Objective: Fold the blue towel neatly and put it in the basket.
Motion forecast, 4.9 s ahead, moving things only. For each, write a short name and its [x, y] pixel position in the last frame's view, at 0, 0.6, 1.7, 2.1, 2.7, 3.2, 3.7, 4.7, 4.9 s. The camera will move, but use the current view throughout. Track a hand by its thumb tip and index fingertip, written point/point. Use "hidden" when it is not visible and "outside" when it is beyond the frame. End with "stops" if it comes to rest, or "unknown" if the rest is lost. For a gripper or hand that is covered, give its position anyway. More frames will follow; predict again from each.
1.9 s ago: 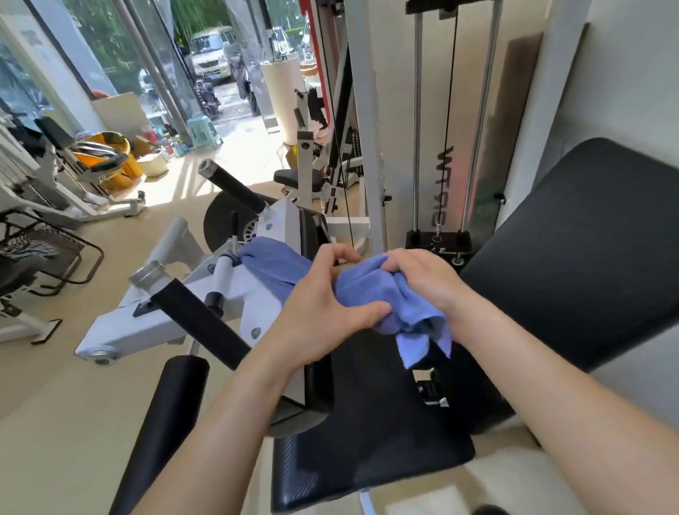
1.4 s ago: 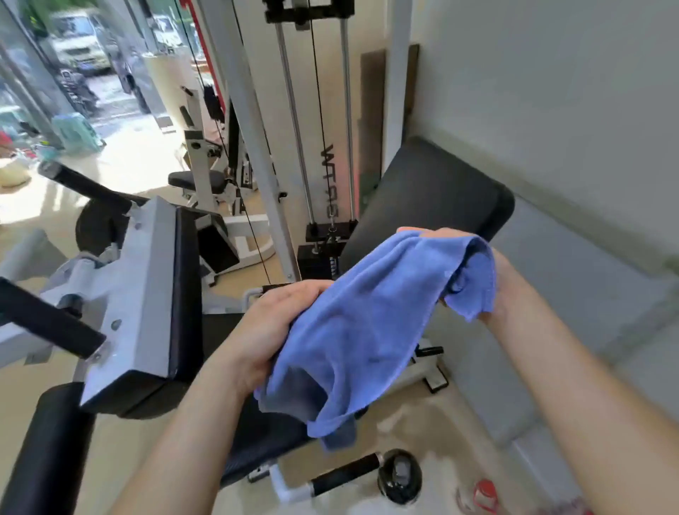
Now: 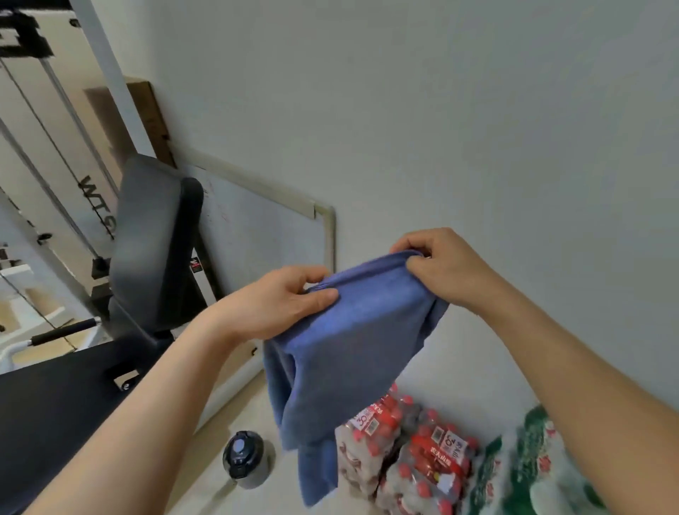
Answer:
blue towel: [345, 350] outside outside outside outside outside outside outside outside
left hand: [340, 288]/[333, 304] outside [661, 381]/[650, 384] outside outside outside outside outside outside
right hand: [420, 263]/[392, 268] outside outside outside outside outside outside outside outside

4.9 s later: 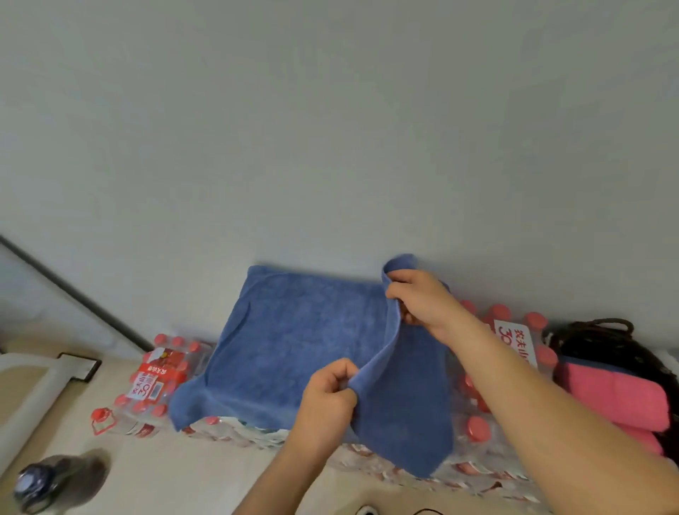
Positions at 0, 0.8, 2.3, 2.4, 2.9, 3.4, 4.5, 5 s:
blue towel: [339, 356] [333, 357] [435, 386] [431, 386] [427, 378] [422, 394] [459, 376] [449, 318]
left hand: [348, 404]/[353, 398] [433, 455]/[431, 422] [435, 338]/[429, 323] [407, 325]/[408, 310] [319, 305]/[318, 307] [376, 299]/[373, 289] [453, 351]/[422, 369] [324, 316]/[282, 327]
right hand: [392, 298]/[390, 293] [426, 301]/[432, 294] [446, 303]/[433, 289] [446, 301]/[442, 307] [422, 288]/[417, 295] [383, 307]/[379, 305] [453, 219]/[451, 217] [578, 137]/[574, 136]

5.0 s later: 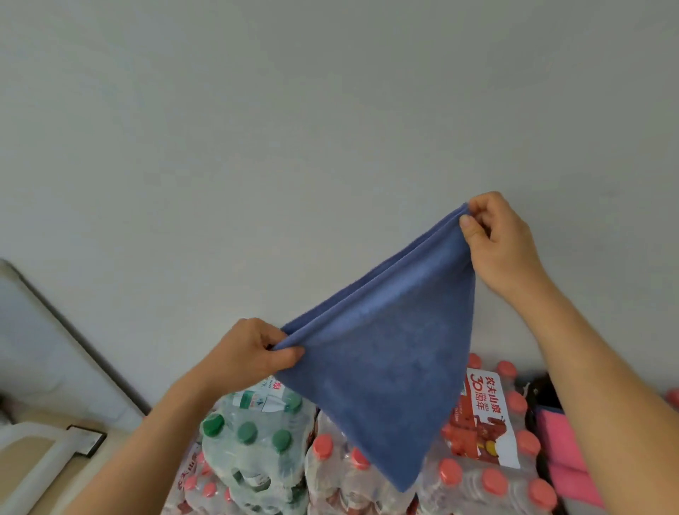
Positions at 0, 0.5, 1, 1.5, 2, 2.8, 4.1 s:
blue towel: [393, 350] [315, 332] [344, 425] [366, 310] [362, 403] [359, 409] [361, 401]
left hand: [298, 352]/[264, 359] [197, 279]/[144, 321] [239, 308]/[238, 300] [255, 305]/[265, 301] [247, 457]/[267, 457] [268, 383]/[285, 382] [301, 329]/[308, 326]
right hand: [466, 216]/[464, 215] [497, 239]/[490, 232] [484, 294]/[470, 290] [499, 298]/[488, 288] [469, 474]/[453, 470] [454, 425]/[443, 420] [365, 343]/[351, 312]

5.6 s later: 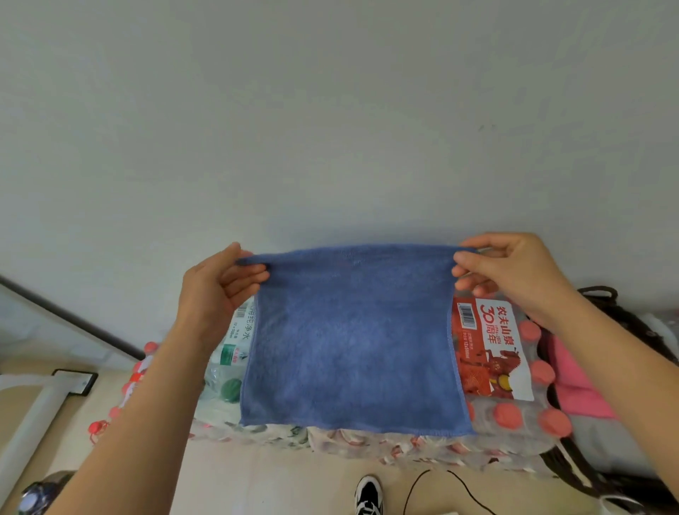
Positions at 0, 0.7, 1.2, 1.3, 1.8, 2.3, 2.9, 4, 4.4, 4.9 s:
blue towel: [355, 340] [352, 377] [354, 377] [355, 376] [359, 375] [356, 362] [351, 322] [349, 330] [347, 332] [318, 335]
left hand: [239, 248]/[251, 255] [236, 387]/[243, 381] [246, 410]/[253, 402] [245, 404]/[251, 395] [294, 343]/[309, 310] [270, 333]/[273, 321] [242, 360]/[263, 349] [299, 339]/[253, 312] [293, 336]/[271, 321] [245, 328]/[241, 326]
right hand: [456, 257]/[456, 248] [467, 406]/[463, 405] [464, 428]/[466, 429] [462, 418]/[470, 408] [423, 350]/[413, 314] [429, 335]/[431, 327] [456, 367]/[447, 361] [371, 338]/[375, 297] [343, 327]/[352, 289] [320, 346]/[328, 301]

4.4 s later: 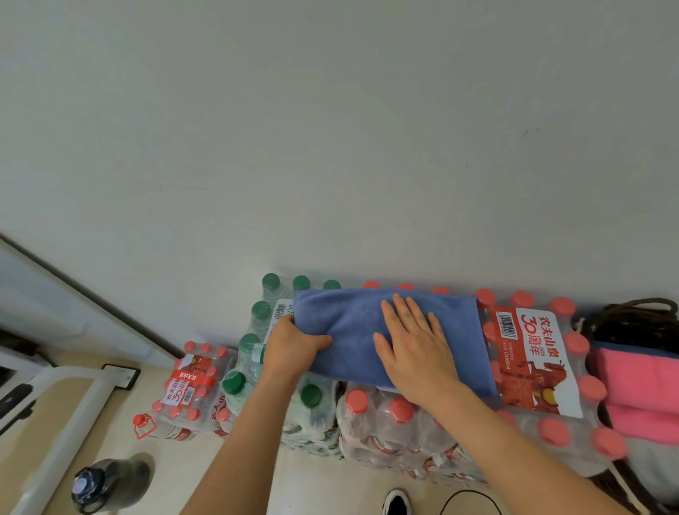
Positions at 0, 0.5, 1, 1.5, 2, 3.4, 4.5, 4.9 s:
blue towel: [382, 338] [353, 340] [368, 339] [397, 334] [395, 336] [405, 350] [401, 341] [400, 341]
left hand: [328, 339]/[307, 324] [284, 330]/[280, 328] [335, 307]/[339, 274] [416, 390]/[425, 346] [414, 394]/[431, 366] [393, 378]/[404, 347] [372, 324]/[363, 338] [374, 320]/[351, 304]
right hand: [380, 332]/[387, 295] [356, 350]/[363, 307] [381, 306]/[375, 296] [431, 318]/[426, 328] [429, 316]/[443, 293] [411, 317]/[397, 277] [430, 328]/[442, 317] [428, 328]/[441, 298]

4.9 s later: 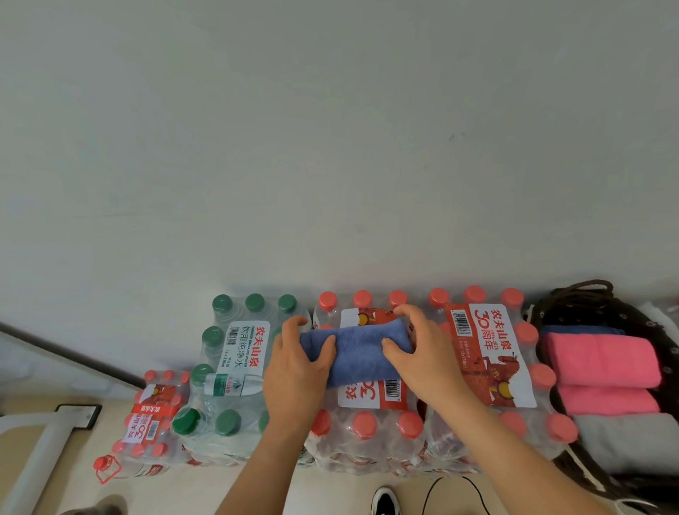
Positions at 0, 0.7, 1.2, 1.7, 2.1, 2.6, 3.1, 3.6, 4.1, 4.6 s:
blue towel: [358, 354] [361, 359] [392, 386] [615, 463] [665, 426] [640, 418] [653, 417] [672, 423] [650, 420] [641, 420]
left hand: [330, 335]/[305, 321] [334, 343]/[328, 348] [352, 364]/[355, 346] [569, 441]/[589, 406] [620, 412]/[616, 380] [600, 432]/[615, 404] [651, 438]/[638, 400] [672, 432]/[665, 391] [610, 446]/[613, 425] [616, 440]/[618, 403]
right hand: [385, 336]/[395, 304] [386, 352]/[387, 334] [438, 378]/[415, 353] [666, 454]/[661, 409] outside [667, 406]/[673, 376] outside outside outside outside

